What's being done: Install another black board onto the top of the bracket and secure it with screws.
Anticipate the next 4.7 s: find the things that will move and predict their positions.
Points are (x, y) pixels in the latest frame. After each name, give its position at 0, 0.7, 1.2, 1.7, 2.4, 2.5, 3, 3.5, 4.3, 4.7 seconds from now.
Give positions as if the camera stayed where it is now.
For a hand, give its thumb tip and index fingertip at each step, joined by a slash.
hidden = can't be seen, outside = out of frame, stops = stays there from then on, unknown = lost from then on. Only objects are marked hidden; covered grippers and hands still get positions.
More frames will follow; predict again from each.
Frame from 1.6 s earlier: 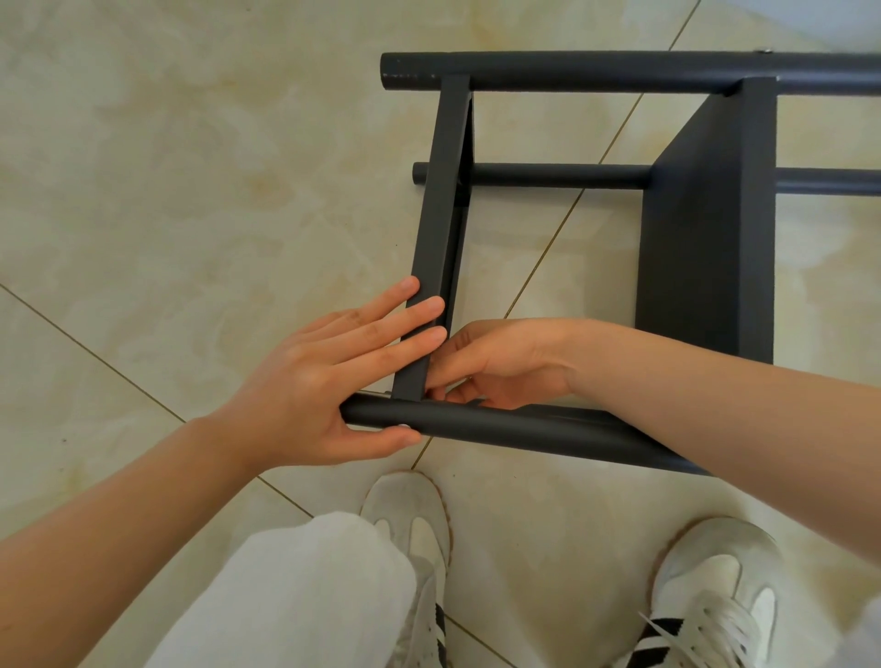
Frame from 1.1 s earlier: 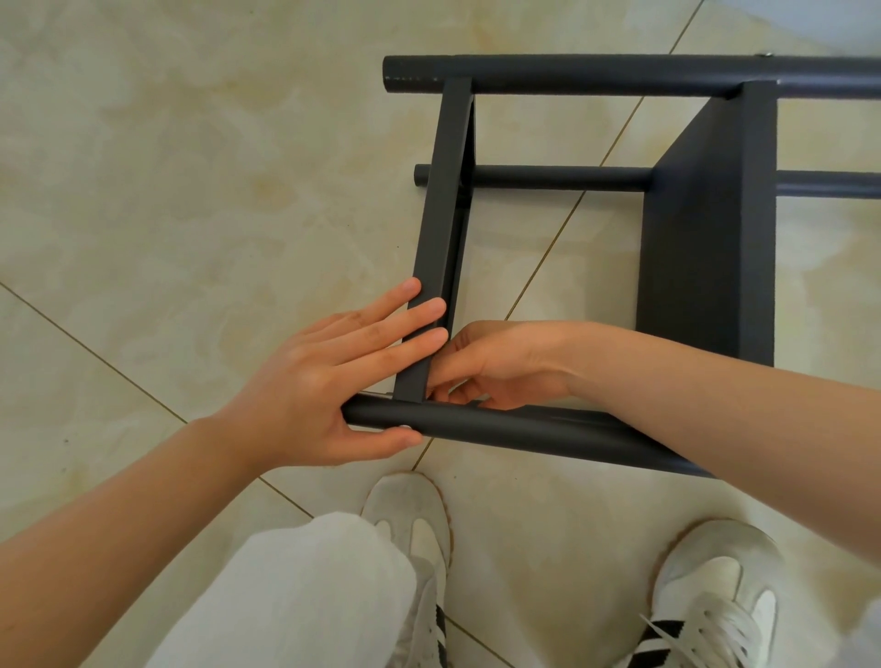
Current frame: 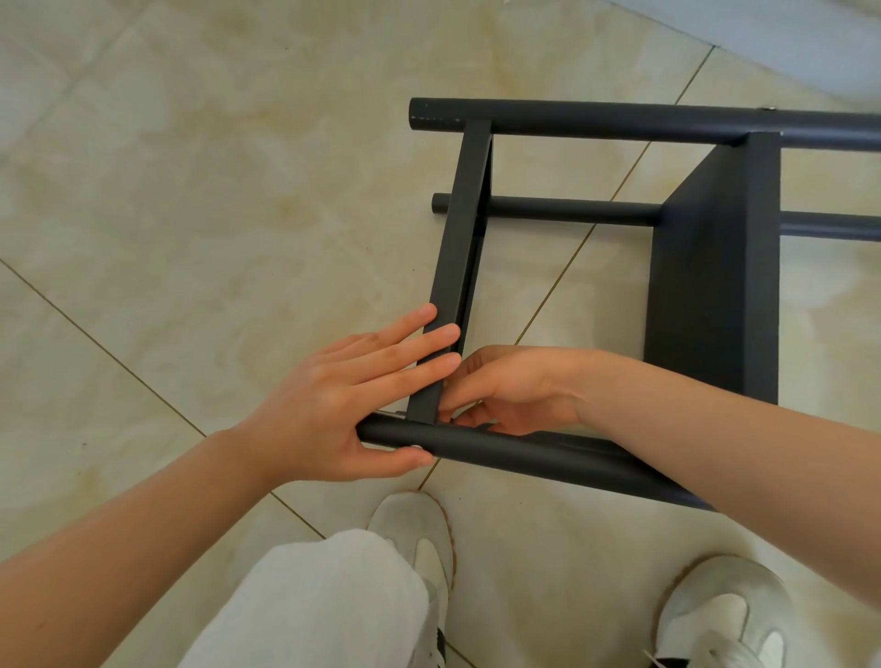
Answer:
black three-tier shelf rack: (714, 285) (716, 291) (734, 301) (783, 298) outside hidden hidden hidden hidden hidden
left hand: (439, 436)/(451, 350) (431, 458)/(385, 329) unknown
right hand: (430, 415)/(418, 424) (447, 413)/(427, 418) (467, 416)/(444, 419) (507, 417)/(476, 402) outside unknown

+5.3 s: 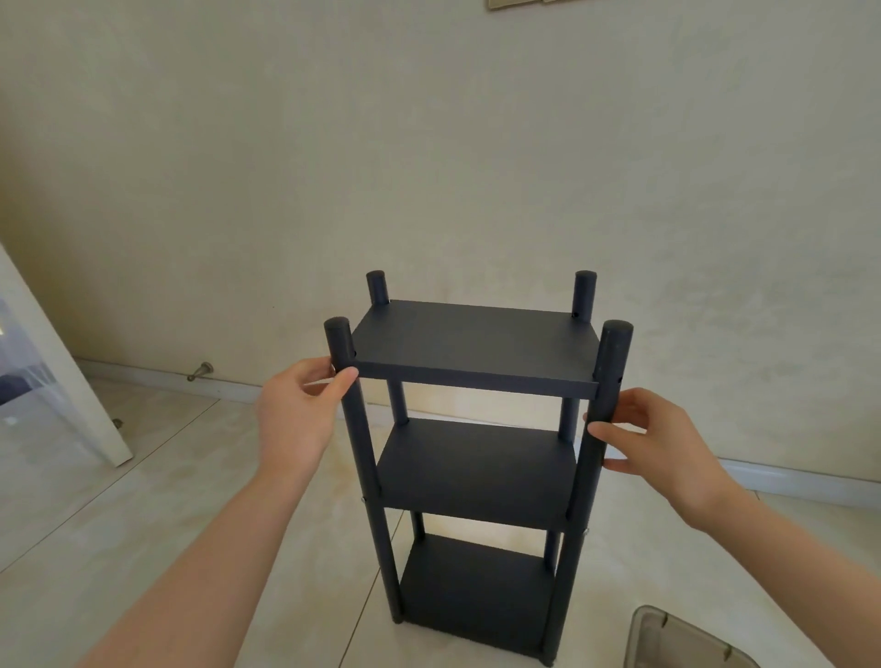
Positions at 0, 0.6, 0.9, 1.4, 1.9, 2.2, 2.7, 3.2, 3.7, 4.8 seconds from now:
black three-tier shelf rack: (478, 471) (496, 486) (492, 484) (491, 477) (494, 480) (502, 479) (503, 474) (501, 470) (501, 471) (520, 484)
translucent gray plastic box: (686, 647) (686, 647) (686, 647) (686, 647) (686, 647) (686, 647) (686, 647) (686, 647) (686, 647) outside
left hand: (352, 365)/(338, 355) (470, 379)/(471, 391) (567, 422)/(574, 414) (570, 406)/(570, 406) (574, 407)/(584, 407) (581, 404)/(594, 402) (584, 402)/(598, 397) (589, 400)/(590, 399) (598, 404)/(603, 404) (601, 413)/(612, 407)
right hand: (593, 424)/(596, 407) (585, 438)/(585, 424) (587, 434)/(591, 424) (591, 429)/(596, 423) (594, 429)/(601, 421) (617, 374)/(598, 326) (618, 372)/(598, 338) (623, 358)/(604, 334) (628, 354)/(598, 338) (631, 666)/outside

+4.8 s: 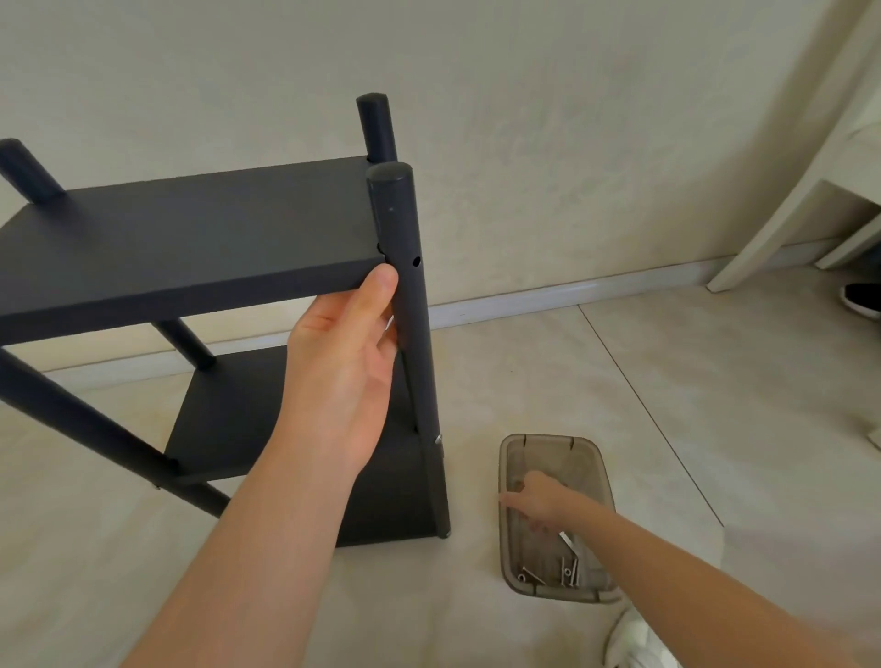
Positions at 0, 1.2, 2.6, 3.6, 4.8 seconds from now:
black three-tier shelf rack: (300, 409) (344, 397) (282, 408) (278, 411) (292, 403)
translucent gray plastic box: (557, 518) (520, 524) stops
long silver screw: hidden hidden (445, 271) (413, 286) (442, 266)
left hand: (386, 278)/(399, 266) (390, 281)/(407, 269) (388, 278)/(402, 273) (387, 275)/(413, 286) (373, 237)/(407, 255)
right hand: (501, 493)/(519, 507) (510, 585)/(500, 569) (466, 224)/(419, 189) (432, 233)/(374, 144) (447, 280)/(446, 265)

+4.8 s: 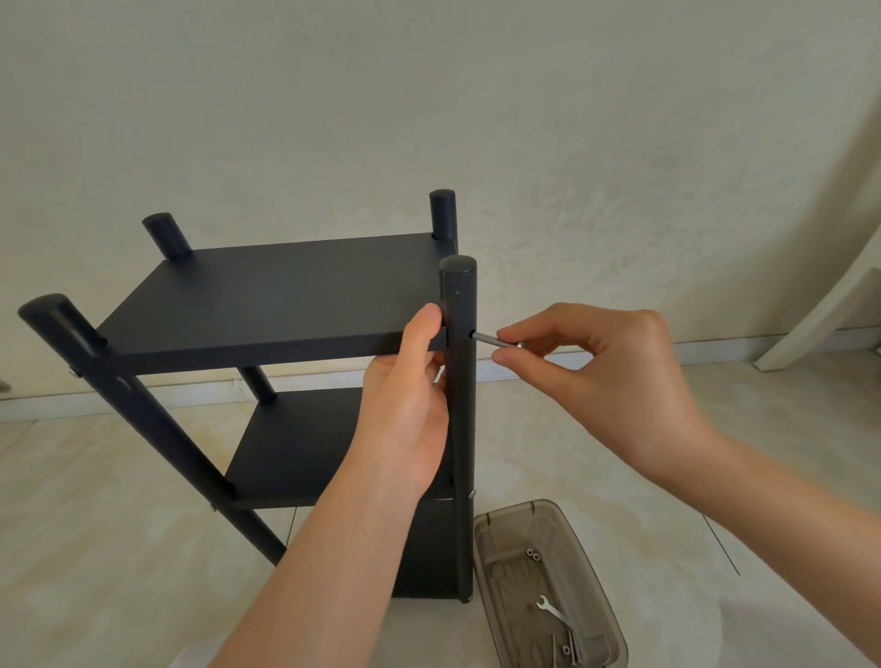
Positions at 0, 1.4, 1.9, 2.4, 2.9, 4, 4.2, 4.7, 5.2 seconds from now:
long silver screw: (494, 340) (478, 339) (475, 335) (475, 336) (478, 336) (474, 334) (472, 335) stops
left hand: (435, 307)/(462, 324) (437, 336)/(449, 329) (439, 338)/(450, 332) (438, 339)/(449, 335) (441, 338)/(451, 331) (439, 335)/(448, 330) (438, 334)/(447, 329) stops
right hand: (497, 351)/(498, 340) (456, 350)/(489, 343) (463, 340)/(483, 339) (456, 343)/(483, 339) (485, 339)/(485, 339) (473, 335)/(477, 349) (467, 328)/(471, 363) (462, 323)/(482, 351) (459, 322)/(476, 340)

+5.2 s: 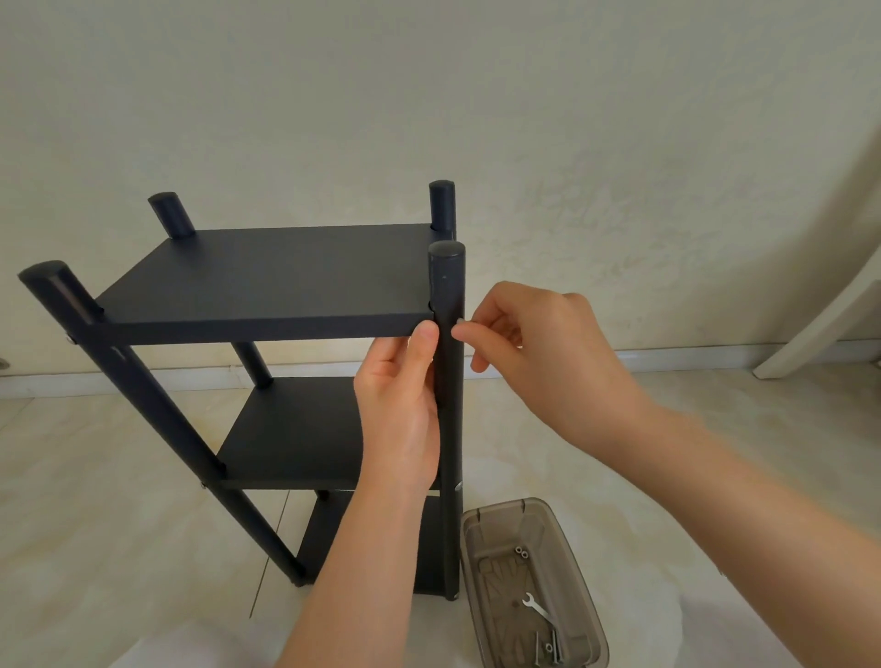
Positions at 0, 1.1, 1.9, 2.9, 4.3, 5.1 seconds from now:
black three-tier shelf rack: (339, 431) (336, 420) (357, 445) (338, 469) (315, 467) (309, 473)
long silver screw: (460, 325) (460, 312) (454, 344) (426, 376) (419, 374) hidden
left hand: (431, 322)/(445, 323) (438, 308)/(450, 309) (466, 375)/(439, 341) (432, 380)/(423, 383) (432, 382)/(437, 399) (426, 381)/(423, 378)
right hand: (451, 318)/(467, 336) (452, 308)/(477, 328) (440, 348)/(466, 357) (397, 256)/(410, 358) (381, 290)/(416, 355) (419, 290)/(415, 370)

